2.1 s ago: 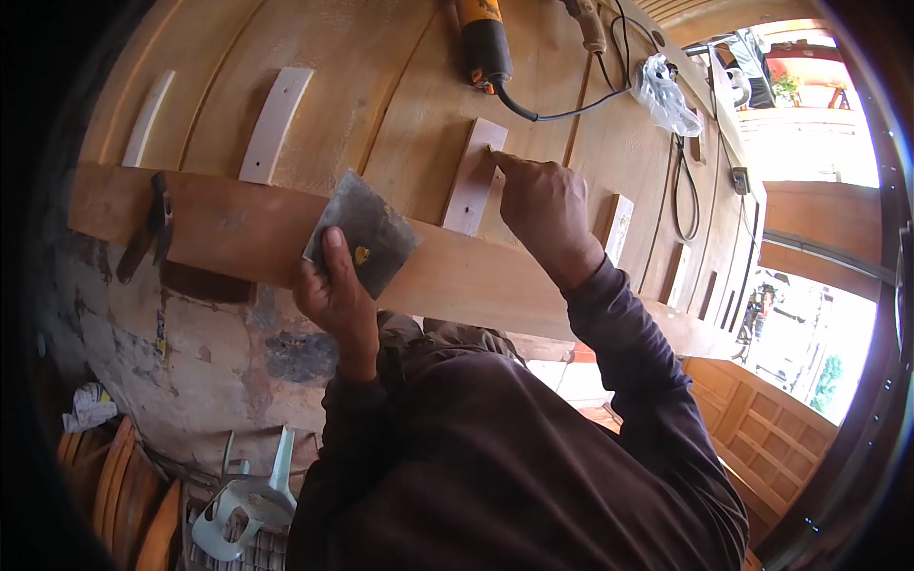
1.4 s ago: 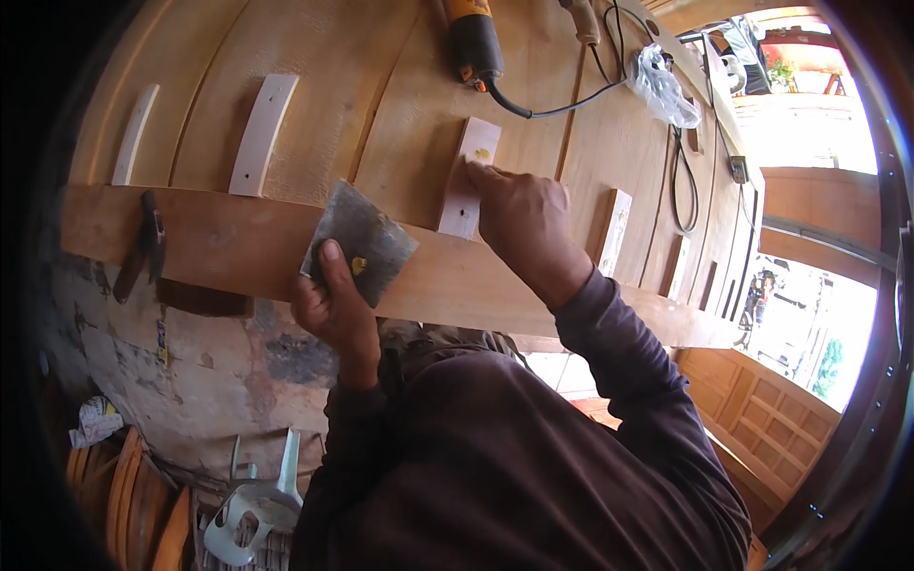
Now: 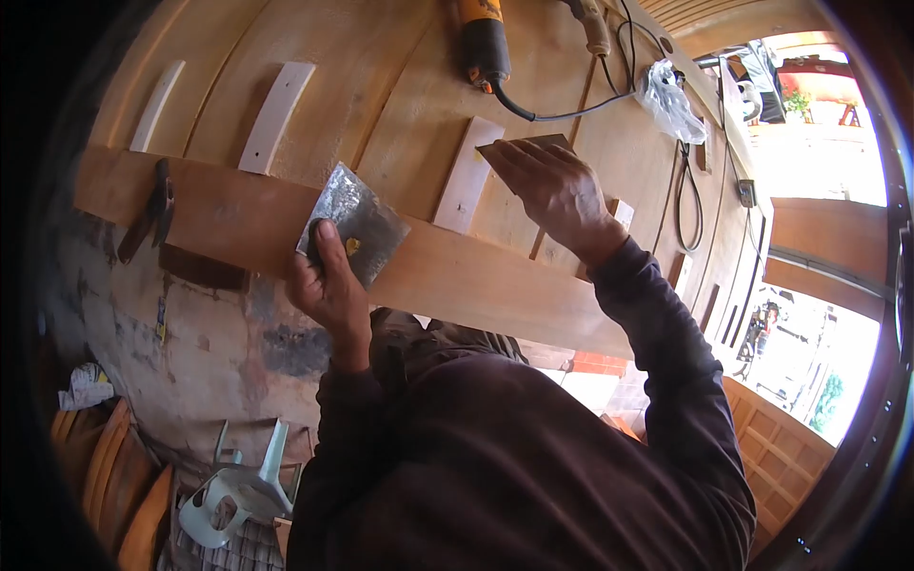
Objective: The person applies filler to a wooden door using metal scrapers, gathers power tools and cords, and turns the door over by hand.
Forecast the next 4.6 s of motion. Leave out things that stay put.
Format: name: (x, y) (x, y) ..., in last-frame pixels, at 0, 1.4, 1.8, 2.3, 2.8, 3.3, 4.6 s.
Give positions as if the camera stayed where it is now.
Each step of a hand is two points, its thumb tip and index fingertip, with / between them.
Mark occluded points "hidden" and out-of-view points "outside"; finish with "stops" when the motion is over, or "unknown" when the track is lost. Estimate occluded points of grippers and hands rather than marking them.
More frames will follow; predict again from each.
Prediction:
square metal scraper: (353, 226) (348, 233) (345, 230) (344, 230) (357, 236) (431, 260) (361, 230)
square metal scraper with yellow edge: (528, 150) (505, 210) (515, 226) (501, 208) (469, 239) (497, 230) (482, 217)
left hand: (324, 223)/(333, 262) (315, 230)/(331, 242) (312, 228)/(329, 239) (314, 231)/(329, 245) (307, 228)/(332, 237) (396, 221)/(413, 240) (316, 219)/(335, 231)
right hand: (517, 176)/(496, 148) (527, 228)/(496, 210) (486, 252)/(468, 218) (515, 228)/(492, 203) (484, 261)/(457, 243) (500, 288)/(451, 275) (505, 238)/(476, 217)

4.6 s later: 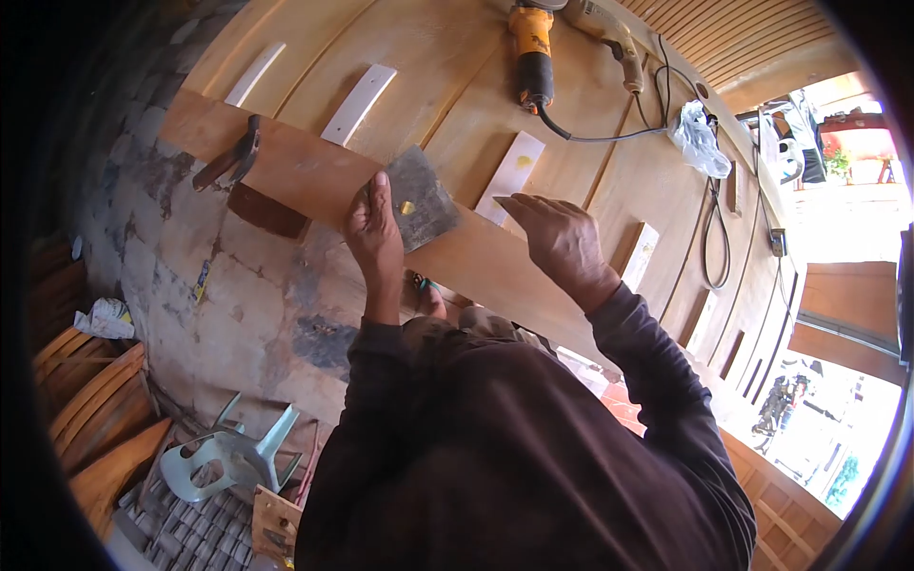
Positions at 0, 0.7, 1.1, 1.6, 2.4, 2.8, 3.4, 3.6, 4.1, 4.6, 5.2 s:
square metal scraper: (414, 198) (412, 199) (414, 197) (417, 206) (285, 136) (276, 117) (269, 101) (276, 123) (263, 123) (267, 114) (283, 107)
square metal scraper with yellow edge: (514, 203) (523, 202) (503, 219) (573, 284) (579, 290) (542, 278) (512, 263) (501, 248) (330, 129) (309, 127) (289, 115)
left hand: (380, 179)/(392, 197) (377, 178)/(389, 196) (382, 178)/(392, 194) (378, 182)/(387, 181) (268, 113)/(267, 117) (258, 93)/(259, 94) (255, 78)/(261, 82) (250, 103)/(265, 101) (235, 115)/(250, 115) (248, 110)/(260, 111) (268, 104)/(285, 107)
right hand: (532, 224)/(509, 201) (544, 220)/(523, 202) (505, 241)/(483, 220) (564, 282)/(559, 262) (582, 274)/(575, 266) (559, 263)/(553, 254) (534, 251)/(533, 245) (527, 235)/(531, 229) (330, 134)/(330, 124) (306, 116)/(310, 113) (287, 121)/(288, 112)

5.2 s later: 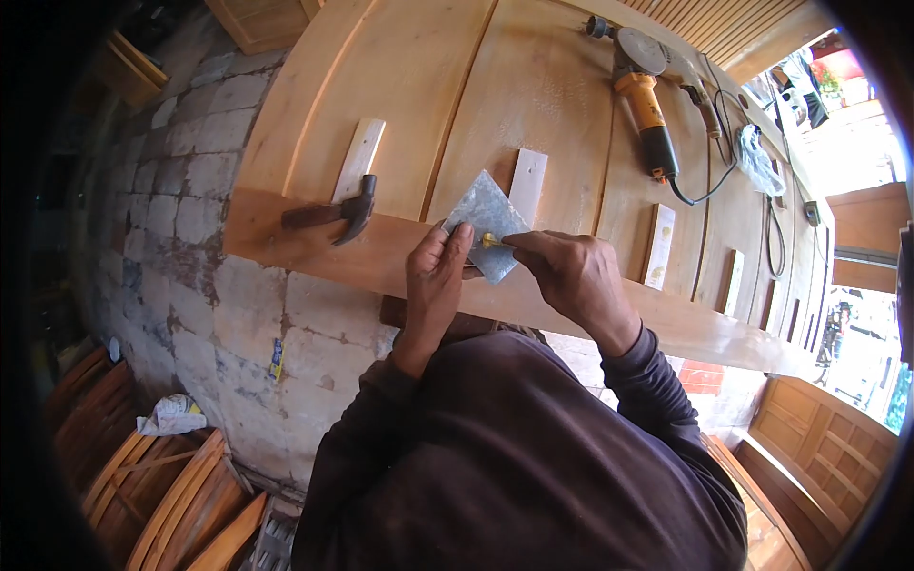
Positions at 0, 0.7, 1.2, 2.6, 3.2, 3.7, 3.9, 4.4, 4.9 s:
square metal scraper: (486, 228) (438, 204) (441, 199) (442, 201) (444, 202) (443, 203) (443, 203) (443, 202) (465, 215)
square metal scraper with yellow edge: (520, 247) (580, 198) (551, 175) (547, 214) (558, 251) (542, 243) (562, 231) (543, 242) (563, 245)
left hand: (465, 226)/(480, 225) (411, 208)/(424, 217) (416, 204)/(425, 222) (418, 207)/(427, 225) (420, 205)/(429, 221) (420, 207)/(426, 231) (421, 206)/(428, 229) (421, 206)/(427, 232) (440, 208)/(449, 221)
right hand: (522, 255)/(516, 243) (579, 202)/(571, 191) (543, 199)/(537, 174) (560, 228)/(539, 212) (528, 273)/(517, 235) (549, 262)/(527, 240) (549, 250)/(526, 221) (551, 265)/(529, 240) (533, 270)/(525, 236)

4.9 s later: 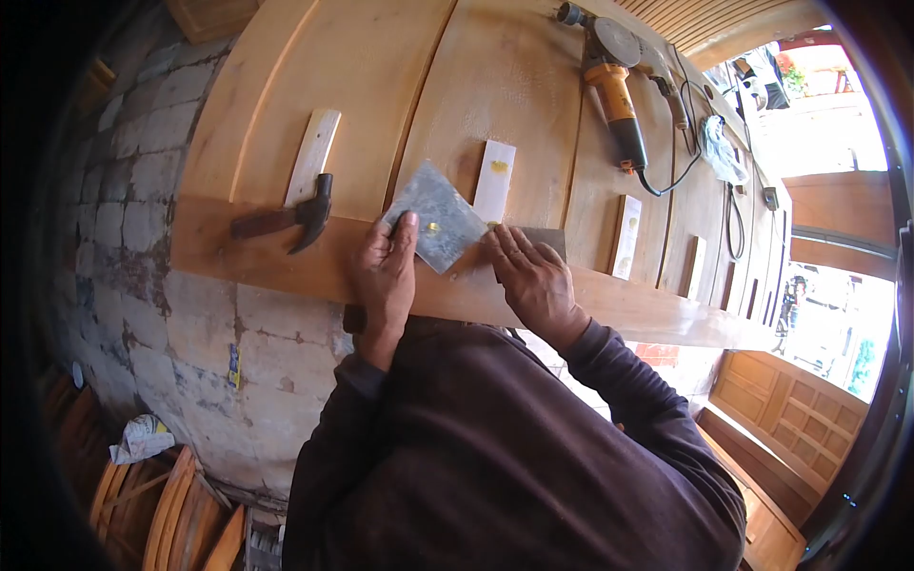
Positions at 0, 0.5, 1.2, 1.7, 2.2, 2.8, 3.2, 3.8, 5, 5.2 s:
square metal scraper: (434, 217) (444, 208) (402, 212) (403, 210) (402, 207) (404, 208) (375, 256) (265, 214) (181, 204) (186, 202)
square metal scraper with yellow edge: (536, 244) (539, 240) (532, 233) (531, 236) (536, 243) (527, 251) (545, 258) (464, 240) (312, 131) (321, 139)
left hand: (406, 211)/(416, 224) (426, 203)/(423, 212) (371, 213)/(379, 215) (373, 211)/(381, 219) (373, 210)/(382, 215) (376, 211)/(384, 210) (342, 260)/(349, 250) (236, 199)/(246, 201) (156, 208)/(168, 205) (157, 208)/(170, 204)
right hand: (505, 270)/(495, 235) (531, 260)/(509, 236) (517, 253)/(495, 228) (514, 258)/(494, 230) (515, 265)/(494, 242) (506, 269)/(483, 244) (544, 263)/(536, 246) (463, 209)/(451, 205) (322, 145)/(311, 132) (319, 163)/(303, 138)

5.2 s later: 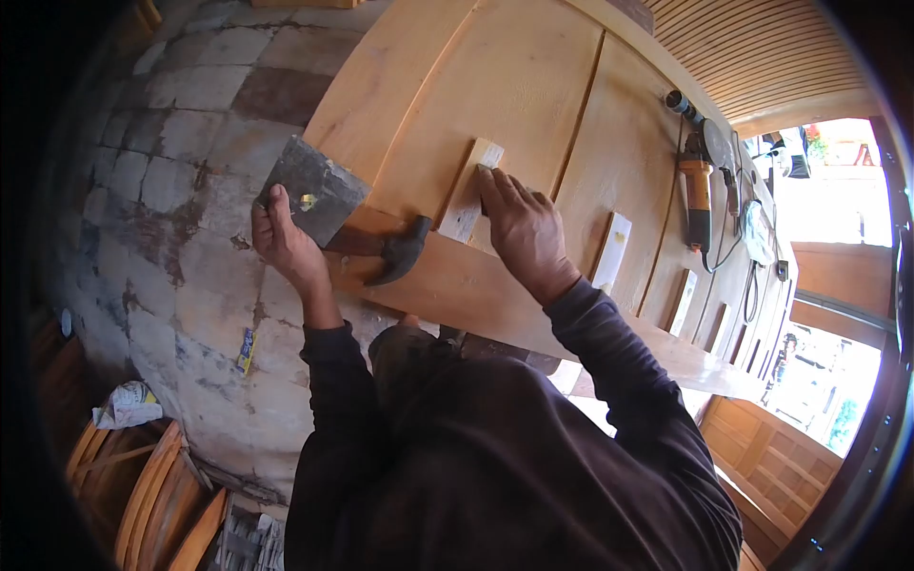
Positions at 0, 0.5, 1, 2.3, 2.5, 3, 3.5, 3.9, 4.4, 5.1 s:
square metal scraper: (314, 193) (316, 191) (314, 193) (314, 191) (315, 194) (315, 195) (318, 204) (410, 245) (459, 248) (350, 212)
square metal scraper with yellow edge: (507, 181) (525, 201) (511, 176) (507, 229) (493, 232) (509, 253) (495, 242) (497, 261) (507, 271) (496, 231)
left hand: (273, 189)/(287, 188) (276, 184)/(290, 189) (276, 186)/(290, 192) (274, 188)/(290, 192) (275, 187)/(291, 194) (274, 191)/(291, 196) (277, 199)/(293, 197) (377, 209)/(390, 213) (447, 214)/(448, 220) (300, 209)/(324, 211)
right hand: (498, 204)/(488, 172) (485, 210)/(487, 175) (517, 201)/(504, 176) (511, 246)/(490, 226) (490, 250)/(472, 225) (471, 269)/(465, 229) (508, 265)/(497, 245) (493, 249)/(490, 228) (498, 267)/(494, 245) (503, 252)/(483, 231)

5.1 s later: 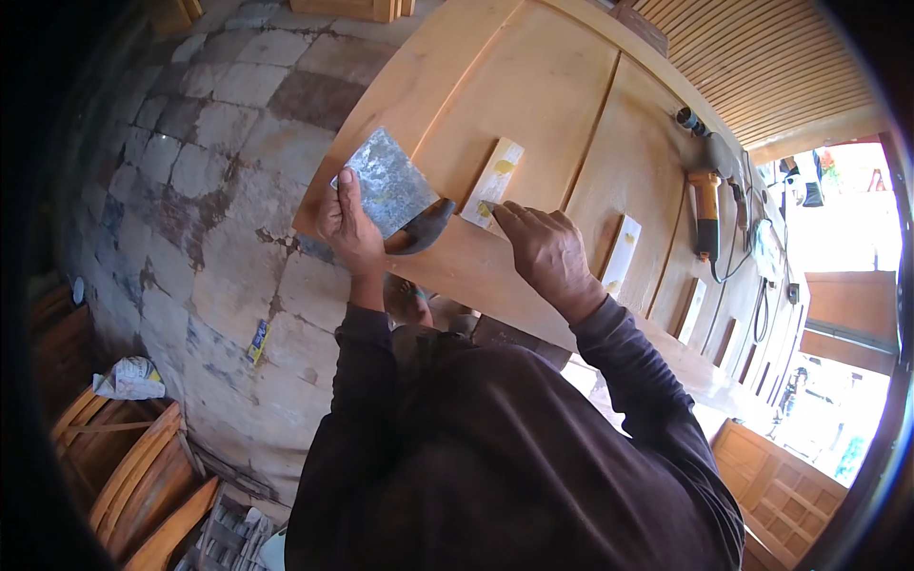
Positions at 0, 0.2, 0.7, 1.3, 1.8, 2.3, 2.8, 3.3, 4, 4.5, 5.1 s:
square metal scraper: (386, 183) (386, 182) (386, 180) (387, 180) (388, 181) (451, 241) (478, 288) (550, 365) (636, 406) (626, 439) (624, 507)
square metal scraper with yellow edge: (514, 211) (519, 214) (526, 230) (515, 225) (534, 238) (521, 260) (534, 332) (577, 432) (617, 471) (616, 488) (592, 534)
left hand: (343, 172)/(362, 181) (343, 170)/(363, 182) (345, 167)/(364, 190) (348, 171)/(366, 180) (349, 170)/(364, 187) (412, 215)/(424, 221) (444, 256)/(458, 256) (551, 370)/(538, 336) (648, 391)/(642, 369) (639, 417)/(621, 426) (642, 493)/(623, 498)
right hand: (519, 231)/(502, 211) (503, 239)/(493, 211) (497, 252)/(491, 219) (484, 247)/(478, 214) (528, 237)/(520, 226) (555, 243)/(523, 241) (550, 332)/(535, 316) (582, 433)/(588, 418) (629, 475)/(625, 460) (625, 495)/(619, 484) (600, 539)/(596, 529)

